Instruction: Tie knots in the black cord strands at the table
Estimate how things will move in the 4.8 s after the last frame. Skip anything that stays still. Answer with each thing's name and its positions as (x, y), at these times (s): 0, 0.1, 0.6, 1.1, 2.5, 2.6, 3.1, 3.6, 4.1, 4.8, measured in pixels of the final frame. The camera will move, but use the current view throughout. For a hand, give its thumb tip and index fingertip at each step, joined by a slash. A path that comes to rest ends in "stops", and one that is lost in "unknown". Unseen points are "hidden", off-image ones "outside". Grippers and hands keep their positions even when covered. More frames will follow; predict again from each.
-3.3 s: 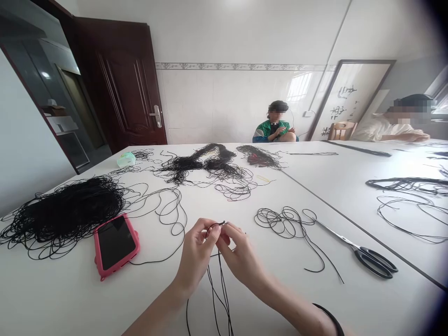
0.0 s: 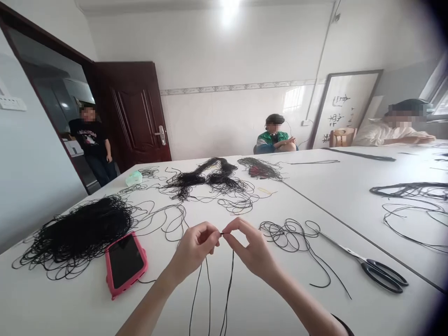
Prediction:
black cord strands: (221, 234) (219, 237) (215, 246) (217, 245) (219, 251) (219, 251) (222, 248) (220, 250) stops
left hand: (219, 232)/(217, 243) (219, 237)/(218, 246) (214, 243)/(213, 253) (214, 245)/(212, 255) (216, 250)/(217, 259) (215, 252)/(218, 259) (220, 246)/(221, 259) (219, 249)/(216, 258) (220, 251)/(218, 258) (219, 252)/(216, 262)
right hand: (227, 233)/(224, 238) (227, 236)/(225, 241) (222, 246)/(219, 249) (223, 245)/(220, 247) (224, 248)/(223, 255) (225, 248)/(224, 256) (228, 244)/(225, 251) (224, 250)/(224, 252) (225, 251)/(224, 254) (226, 252)/(226, 257)

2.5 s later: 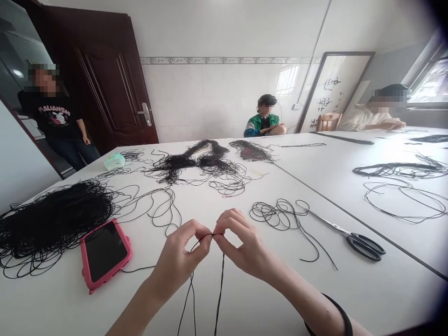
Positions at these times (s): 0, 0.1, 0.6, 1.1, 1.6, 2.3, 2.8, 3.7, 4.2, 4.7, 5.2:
black cord strands: (212, 235) (213, 235) (216, 233) (214, 234) (214, 236) (215, 237) (215, 237) (216, 234) (214, 234) (213, 232) (212, 225)
right hand: (219, 232)/(217, 240) (219, 232)/(218, 241) (223, 228)/(220, 236) (219, 234)/(218, 236) (219, 235)/(219, 238) (221, 236)/(221, 242) (220, 236)/(221, 243) (222, 232)/(217, 236) (220, 233)/(216, 238) (219, 230)/(213, 235) (210, 238)/(218, 251)

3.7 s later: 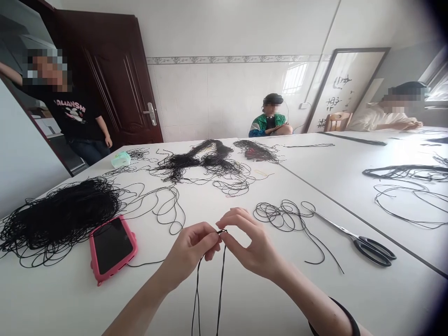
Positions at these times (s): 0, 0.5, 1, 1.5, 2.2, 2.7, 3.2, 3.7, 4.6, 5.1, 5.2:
black cord strands: (220, 232) (217, 233) (216, 230) (216, 224) (215, 224) (204, 221) (212, 228) (211, 227) (219, 223) (221, 210) (228, 189)
left hand: (219, 231)/(216, 246) (215, 231)/(215, 243) (216, 230)/(214, 241) (216, 225)/(217, 236) (214, 226)/(213, 237) (203, 217)/(202, 224) (214, 228)/(212, 238) (214, 225)/(210, 236) (202, 315)/outside unknown
right hand: (225, 231)/(220, 234) (224, 232)/(220, 236) (222, 228)/(217, 233) (213, 236)/(221, 249) (218, 246)/(226, 254) (215, 228)/(214, 224) (216, 227)/(213, 232) (215, 226)/(212, 231) (217, 214)/(218, 220) (220, 206)/(220, 209) (231, 180)/(230, 183)

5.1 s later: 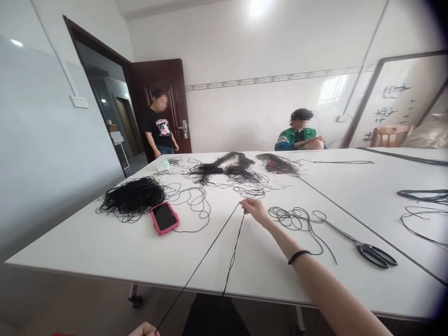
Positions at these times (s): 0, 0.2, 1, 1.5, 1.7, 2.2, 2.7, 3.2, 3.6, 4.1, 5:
black cord strands: (239, 204) (245, 188) (237, 257) (253, 210) (250, 200) (227, 204) (188, 207) (266, 245) (245, 215) (224, 204) (220, 208)
right hand: (239, 201)/(238, 204) (248, 181)/(247, 184) (238, 256)/(243, 269) (265, 225)/(265, 237) (276, 230)/(276, 239) (284, 257)/(288, 265) outside (269, 243)/(262, 259) (254, 211)/(251, 218) (233, 218)/(230, 217) (234, 213)/(231, 215)

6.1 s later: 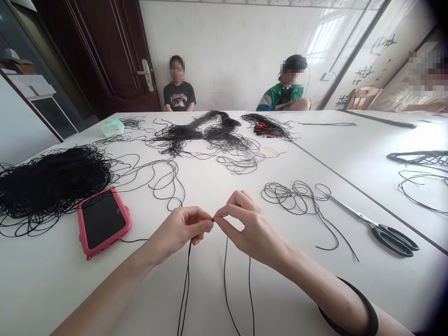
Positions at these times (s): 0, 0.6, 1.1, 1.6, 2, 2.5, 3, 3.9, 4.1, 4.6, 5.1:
black cord strands: (213, 219) (209, 209) (200, 205) (190, 204) (193, 211) (203, 216) (203, 209) (204, 207) (203, 207) (189, 200) (173, 201)
left hand: (215, 225)/(214, 226) (209, 209)/(204, 218) (201, 206)/(195, 213) (190, 202)/(183, 211) (192, 208)/(186, 216) (202, 221)/(197, 226) (202, 207)/(200, 213) (204, 207)/(202, 215) (204, 207)/(202, 213) (186, 197)/(186, 204) (179, 193)/(183, 197)
right hand: (219, 217)/(215, 221) (217, 216)/(220, 214) (216, 225)/(215, 232) unknown

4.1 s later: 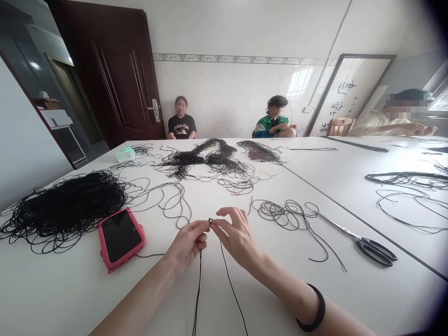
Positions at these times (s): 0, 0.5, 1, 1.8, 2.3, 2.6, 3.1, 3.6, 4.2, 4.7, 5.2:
black cord strands: (211, 221) (200, 215) (190, 215) (209, 222) (207, 217) (205, 216) (206, 218) (208, 221) (208, 219) (215, 234) (217, 241)
left hand: (212, 220)/(210, 227) (196, 213)/(196, 220) (190, 210)/(193, 214) (207, 220)/(204, 227) (203, 217)/(200, 221) (201, 216)/(199, 219) (202, 216)/(201, 222) (208, 218)/(204, 227) (206, 218)/(201, 223) (216, 232)/(212, 239) (220, 241)/(215, 247)
right hand: (215, 224)/(212, 230) (256, 191)/(257, 200) (338, 233)/(333, 258) (214, 219)/(216, 226) (214, 226)/(219, 230) (214, 227)/(216, 221) (217, 226)/(212, 226) (210, 227)/(215, 235) (216, 220)/(212, 221) (223, 218)/(221, 224) (228, 211)/(226, 217)

